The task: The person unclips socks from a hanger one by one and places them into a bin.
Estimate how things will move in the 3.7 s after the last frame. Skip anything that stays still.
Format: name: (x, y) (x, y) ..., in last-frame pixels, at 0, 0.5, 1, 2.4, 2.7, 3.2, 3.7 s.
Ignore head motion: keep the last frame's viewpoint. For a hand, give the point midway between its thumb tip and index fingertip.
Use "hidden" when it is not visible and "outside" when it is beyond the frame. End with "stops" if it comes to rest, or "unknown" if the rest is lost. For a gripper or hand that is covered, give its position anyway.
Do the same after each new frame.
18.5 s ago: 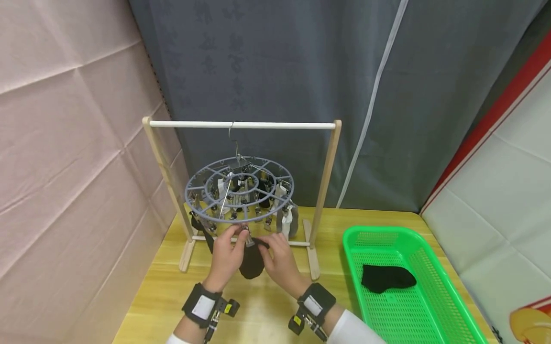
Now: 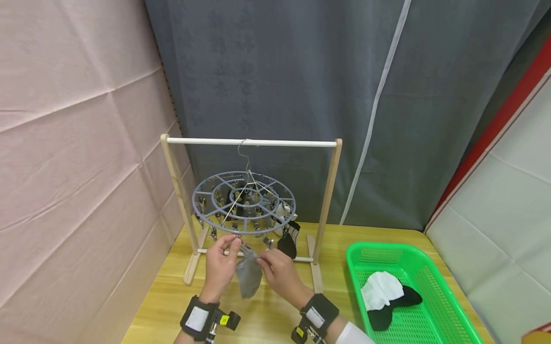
gray sock: (249, 274) (272, 271) (355, 248) (384, 288) (392, 292) stops
left hand: (241, 241) (241, 242) (243, 243) (247, 245) (249, 246) (244, 247) (256, 239)
right hand: (258, 262) (290, 262) (380, 240) (380, 299) (308, 237) (285, 223) (280, 229)

